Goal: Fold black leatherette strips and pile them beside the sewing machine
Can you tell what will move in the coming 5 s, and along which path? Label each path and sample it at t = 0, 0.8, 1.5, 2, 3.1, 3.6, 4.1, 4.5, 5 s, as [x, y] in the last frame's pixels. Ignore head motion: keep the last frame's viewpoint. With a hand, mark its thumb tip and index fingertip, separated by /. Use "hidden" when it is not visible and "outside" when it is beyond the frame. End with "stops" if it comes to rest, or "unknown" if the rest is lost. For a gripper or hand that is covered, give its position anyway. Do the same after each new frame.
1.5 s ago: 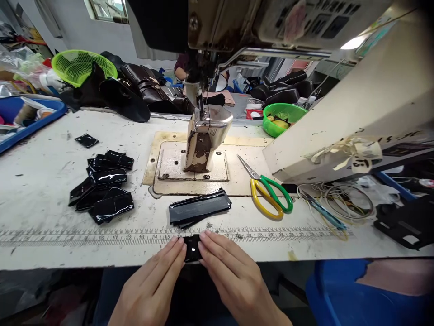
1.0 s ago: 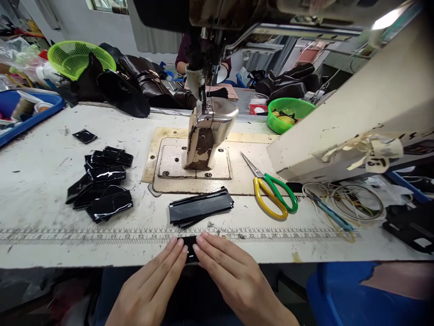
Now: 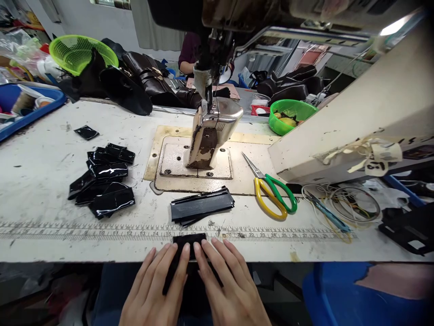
black leatherette strip: [190, 246] [190, 244] [190, 243] [190, 244] [112, 196] stops
black leatherette strip: [201, 206] [201, 206] [201, 206] [201, 206] [201, 206] [202, 206] [195, 248] [193, 239] [191, 247]
left hand: [176, 276]/[188, 250] [189, 287]/[192, 248] [174, 279]/[188, 254] [172, 274]/[186, 254] unknown
right hand: [214, 272]/[196, 248] [199, 272]/[186, 246] [210, 279]/[195, 249] [215, 271]/[197, 256] [240, 239]/[230, 221] [227, 201]/[224, 197] [224, 248]/[216, 239] [206, 250]/[196, 236] [212, 261]/[197, 248]

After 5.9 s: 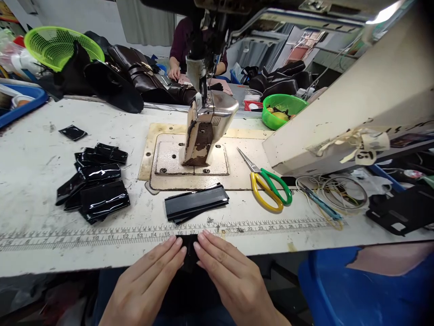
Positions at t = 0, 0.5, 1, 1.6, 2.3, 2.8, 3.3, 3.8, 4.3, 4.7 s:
black leatherette strip: [190, 247] [189, 248] [190, 247] [190, 242] [185, 254] [108, 184] stops
black leatherette strip: [196, 202] [196, 202] [196, 202] [196, 202] [196, 202] [194, 201] [194, 239] [192, 235] [190, 242] [189, 242]
left hand: [165, 272]/[185, 254] [169, 274]/[188, 253] [171, 285]/[188, 255] [187, 281]/[194, 246] [156, 300]/[177, 278] [174, 207]/[174, 195] [173, 243]/[181, 217] [168, 257]/[188, 230] [167, 261]/[187, 239] [163, 267]/[185, 246]
right hand: [207, 259]/[190, 244] [207, 263]/[189, 248] [208, 278]/[193, 251] [199, 274]/[189, 243] [210, 280]/[196, 264] [223, 195]/[215, 185] [226, 236]/[212, 220] [211, 253]/[195, 236] [209, 260]/[194, 242] [212, 255]/[197, 239]

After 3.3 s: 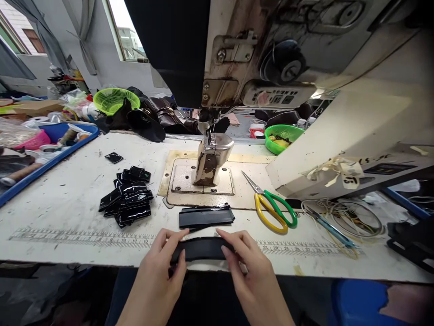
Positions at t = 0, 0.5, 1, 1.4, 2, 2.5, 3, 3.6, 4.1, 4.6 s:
left hand: [184, 247]/[192, 226] [180, 259]/[197, 237] [179, 264]/[196, 245] [175, 270]/[194, 253] [177, 268]/[193, 253] [178, 273]/[195, 255] [177, 267]/[193, 252] [168, 267]/[187, 252] [174, 273]/[192, 254] [175, 274]/[192, 254]
right hand: [228, 244]/[216, 230] [216, 259]/[202, 241] [214, 268]/[201, 247] [217, 264]/[204, 246] [213, 263]/[200, 251] [212, 263]/[199, 251] [215, 265]/[201, 249] stops

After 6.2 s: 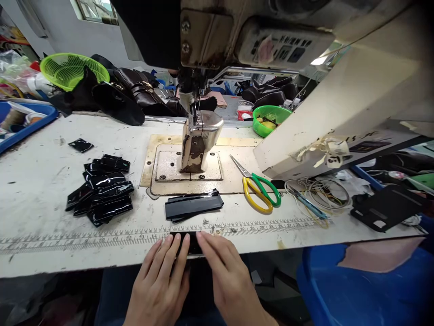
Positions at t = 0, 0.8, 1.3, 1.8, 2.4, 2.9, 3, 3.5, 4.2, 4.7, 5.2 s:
black leatherette strip: [186, 243] [143, 213] [115, 194] stops
black leatherette strip: [193, 206] [193, 206] [194, 213] [196, 247] [192, 239] [192, 242] stops
right hand: [221, 259]/[198, 237] [230, 225]/[217, 211] [221, 211]/[218, 209] [218, 238]/[211, 221] [211, 252]/[199, 243] [211, 254]/[197, 240] [212, 254]/[197, 241] [215, 255]/[195, 240] [210, 253]/[193, 244] stops

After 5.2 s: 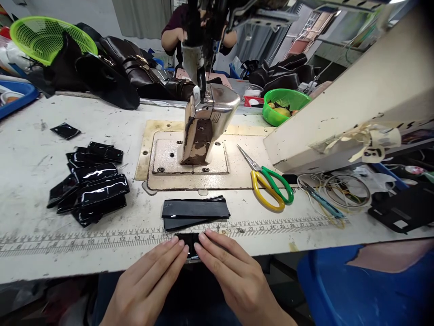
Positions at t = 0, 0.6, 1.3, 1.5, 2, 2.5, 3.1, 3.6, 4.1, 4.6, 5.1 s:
black leatherette strip: [191, 245] [191, 246] [190, 245] [190, 242] [191, 241] [98, 193] stops
black leatherette strip: [195, 209] [195, 209] [195, 209] [195, 209] [195, 209] [195, 210] [195, 208] [198, 217] [199, 245] [192, 243] [190, 246]
left hand: [167, 274]/[187, 252] [175, 277]/[191, 247] [182, 279]/[192, 247] [186, 275]/[192, 245] [179, 278]/[194, 247] unknown
right hand: [215, 261]/[195, 248] [212, 263]/[194, 249] [203, 277]/[191, 247] [205, 274]/[192, 247] [220, 269]/[195, 262] [227, 210]/[223, 201] [223, 209]/[226, 208] [224, 224]/[217, 223] [221, 247]/[208, 220] [208, 262]/[194, 253] [210, 260]/[193, 248]

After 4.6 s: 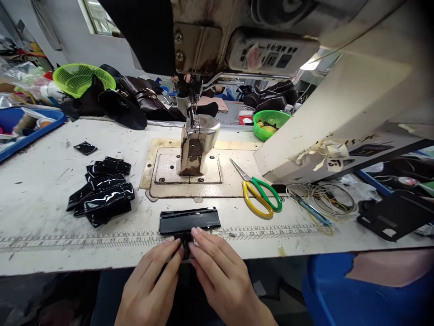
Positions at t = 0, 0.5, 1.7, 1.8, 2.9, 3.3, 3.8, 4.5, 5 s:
black leatherette strip: [186, 244] [185, 247] [184, 247] [185, 247] [184, 245] [184, 249] [138, 241] [109, 198] [109, 198]
black leatherette strip: [190, 222] [190, 222] [190, 222] [190, 222] [190, 222] [190, 222] [190, 222] [190, 221] [191, 248]
left hand: [168, 264]/[182, 253] [159, 267]/[181, 248] [162, 265]/[182, 247] [164, 266]/[183, 248] [179, 276]/[188, 244] [172, 272]/[185, 253] [109, 284]/[138, 258] [176, 224]/[176, 210] [171, 242]/[171, 218]
right hand: [199, 258]/[186, 247] [201, 257]/[186, 244] [200, 257]/[184, 247] [200, 257]/[184, 247] [192, 269]/[185, 244] [200, 284]/[186, 256] [216, 259]/[208, 238] [217, 217]/[213, 214] [213, 243]/[209, 222]

